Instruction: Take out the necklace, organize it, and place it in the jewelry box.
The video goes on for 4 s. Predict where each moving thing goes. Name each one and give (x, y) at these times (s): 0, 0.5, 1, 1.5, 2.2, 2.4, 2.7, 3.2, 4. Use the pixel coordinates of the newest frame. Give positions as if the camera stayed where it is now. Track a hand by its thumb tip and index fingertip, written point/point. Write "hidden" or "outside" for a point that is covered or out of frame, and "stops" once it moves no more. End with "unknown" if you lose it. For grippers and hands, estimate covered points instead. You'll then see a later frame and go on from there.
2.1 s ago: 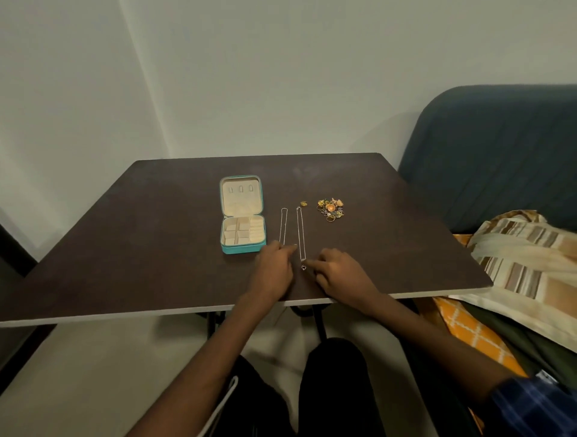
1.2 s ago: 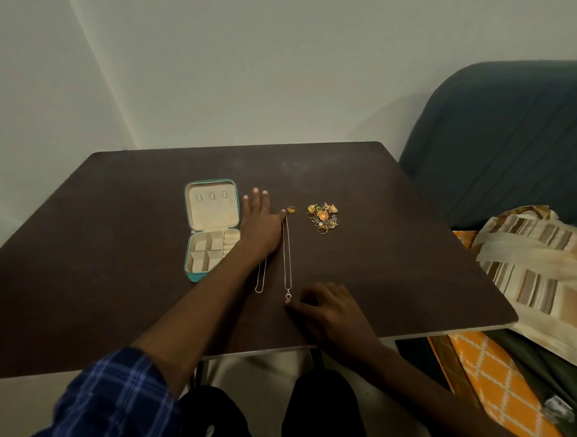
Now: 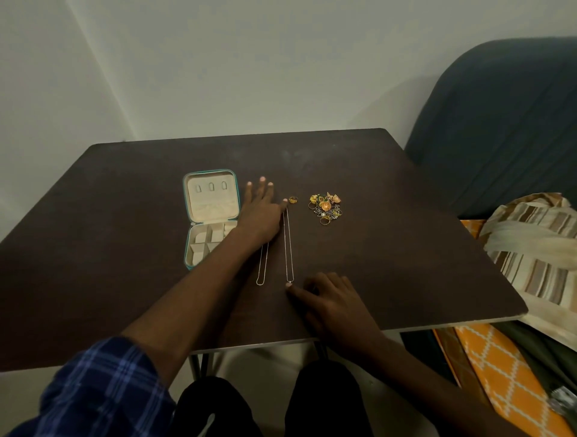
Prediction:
silver necklace with pendant: (288, 244) (287, 245) (287, 245) (286, 248) (285, 254) (282, 247) (280, 240) (264, 221) (239, 258)
left hand: (277, 213)/(286, 193) (266, 203)/(272, 177) (300, 266)/(300, 253) (290, 293)/(285, 299) (293, 298)/(289, 306) (293, 299)/(289, 305) (298, 305)/(295, 308) (258, 196)/(254, 182) (269, 129)/(275, 150)
right hand: (302, 304)/(290, 287) (308, 301)/(295, 284) (299, 227)/(304, 239) (284, 209)/(298, 211) (289, 206)/(297, 211) (289, 196)/(294, 210) (287, 179)/(288, 187) (280, 162)/(281, 171) (265, 123)/(261, 138)

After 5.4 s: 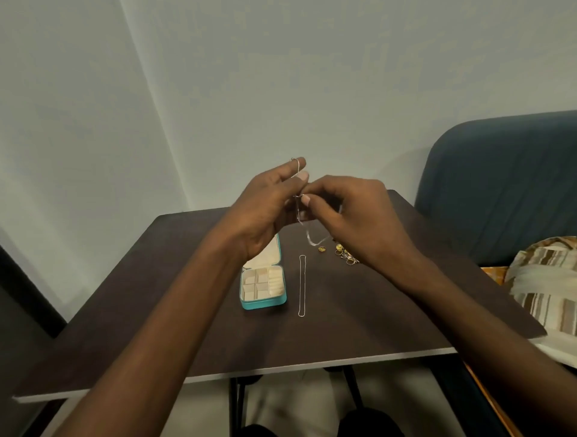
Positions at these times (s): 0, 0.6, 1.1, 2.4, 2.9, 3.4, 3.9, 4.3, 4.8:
silver necklace with pendant: (303, 222) (304, 229) (292, 233) (280, 217) (302, 207) (293, 218) (280, 216) (279, 231) (255, 238)
left hand: (307, 174)/(310, 160) (313, 169)/(316, 197) (298, 166)/(300, 191) (296, 166)/(302, 177) (293, 194)/(301, 202) (279, 211)/(285, 221) (284, 234)/(281, 215) (285, 240)/(287, 231) (261, 255)/(263, 253)
right hand: (304, 193)/(295, 194) (314, 175)/(304, 181) (307, 195)/(300, 205) (290, 207)/(284, 205) (303, 174)/(296, 184) (286, 188)/(282, 195) (277, 196)/(275, 201) (269, 201)/(267, 209) (253, 215)/(252, 222)

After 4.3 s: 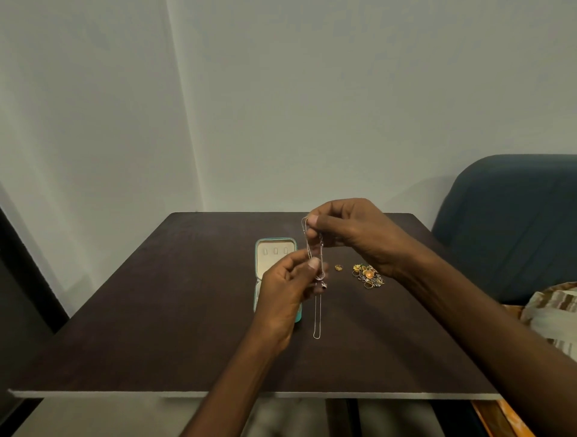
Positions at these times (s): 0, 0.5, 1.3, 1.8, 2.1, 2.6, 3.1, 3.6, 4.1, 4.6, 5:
silver necklace with pendant: (314, 250) (282, 253) (263, 256) (262, 260) (266, 263) (265, 258) stops
left hand: (318, 260)/(320, 251) (285, 270)/(288, 269) (250, 242)/(264, 250) (254, 241)/(268, 248) (265, 249)/(265, 246) (269, 261)/(263, 246) (270, 261)/(263, 245) (270, 261)/(264, 246) (268, 271)/(266, 246) (259, 270)/(268, 246) (261, 263)/(265, 249)
right hand: (308, 219)/(305, 226) (283, 228)/(281, 236) (262, 237)/(264, 245) (260, 238)/(263, 246) (262, 240)/(265, 246) (262, 236)/(264, 237) (264, 242)/(267, 237) (267, 242)/(271, 240) (270, 251)/(278, 249) (265, 266)/(269, 265) (263, 274)/(268, 278)

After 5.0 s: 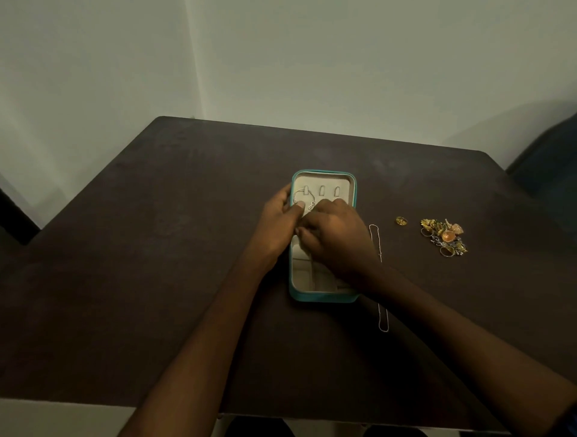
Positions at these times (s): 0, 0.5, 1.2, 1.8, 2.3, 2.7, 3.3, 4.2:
plain silver chain necklace: (378, 261) (378, 261) (378, 261) (378, 261) (378, 261) (378, 261) (378, 261) (395, 289)
left hand: (298, 207)/(303, 186) (299, 226)/(306, 186) (303, 203)/(301, 190) (294, 220)/(304, 189) (299, 222)/(302, 189) (299, 208)/(301, 188) (294, 194)/(296, 187) (268, 158)/(258, 132)
right hand: (302, 226)/(307, 230) (311, 211)/(320, 211) (310, 217)/(317, 227) (308, 218)/(316, 224) (311, 217)/(318, 228) (314, 214)/(322, 224) (401, 225)/(402, 229) (375, 229)/(385, 232)

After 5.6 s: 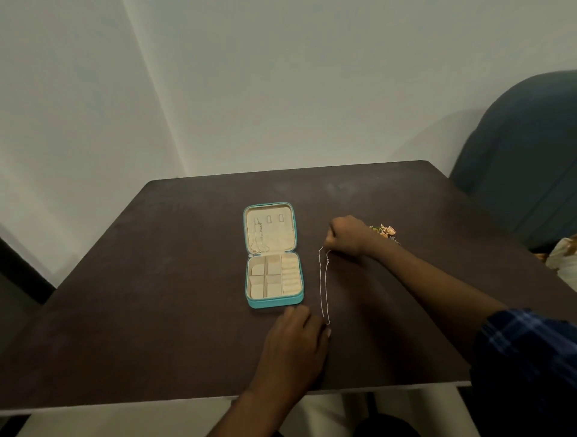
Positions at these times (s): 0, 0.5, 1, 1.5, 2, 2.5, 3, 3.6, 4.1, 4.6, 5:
plain silver chain necklace: (324, 284) (331, 270) (350, 281) outside hidden hidden hidden hidden hidden (269, 383) (249, 301)
left hand: (331, 333)/(328, 338) (324, 300)/(321, 283) (342, 200)/(348, 193) (351, 229)/(359, 265) unknown
right hand: (326, 241)/(335, 239) (338, 222)/(346, 228) (340, 193)/(339, 208) (364, 242)/(379, 271) (372, 374)/(347, 420) unknown

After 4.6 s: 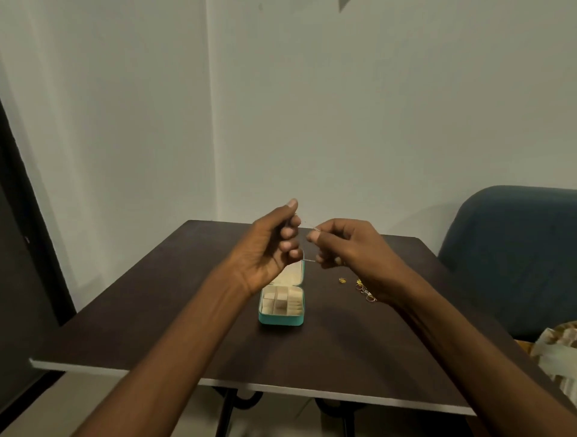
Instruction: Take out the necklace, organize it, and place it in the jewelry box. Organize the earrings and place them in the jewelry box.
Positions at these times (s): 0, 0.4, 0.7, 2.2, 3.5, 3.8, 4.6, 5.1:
plain silver chain necklace: (305, 252) (290, 267) (292, 271) (284, 267) (283, 260) (285, 266) (283, 270) (283, 270)
left hand: (298, 199)/(296, 221) (281, 239)/(282, 253) (283, 259)/(290, 262) (287, 276)/(268, 252) (281, 267)/(268, 248) (283, 274)/(268, 251) (275, 266)/(263, 254) (264, 254)/(256, 248)
right hand: (311, 234)/(309, 242) (292, 252)/(283, 255) (300, 251)/(294, 256) (286, 251)/(291, 257) (288, 260)/(292, 258) (291, 271)/(295, 270) (330, 273)/(329, 273) (392, 287)/(390, 287)

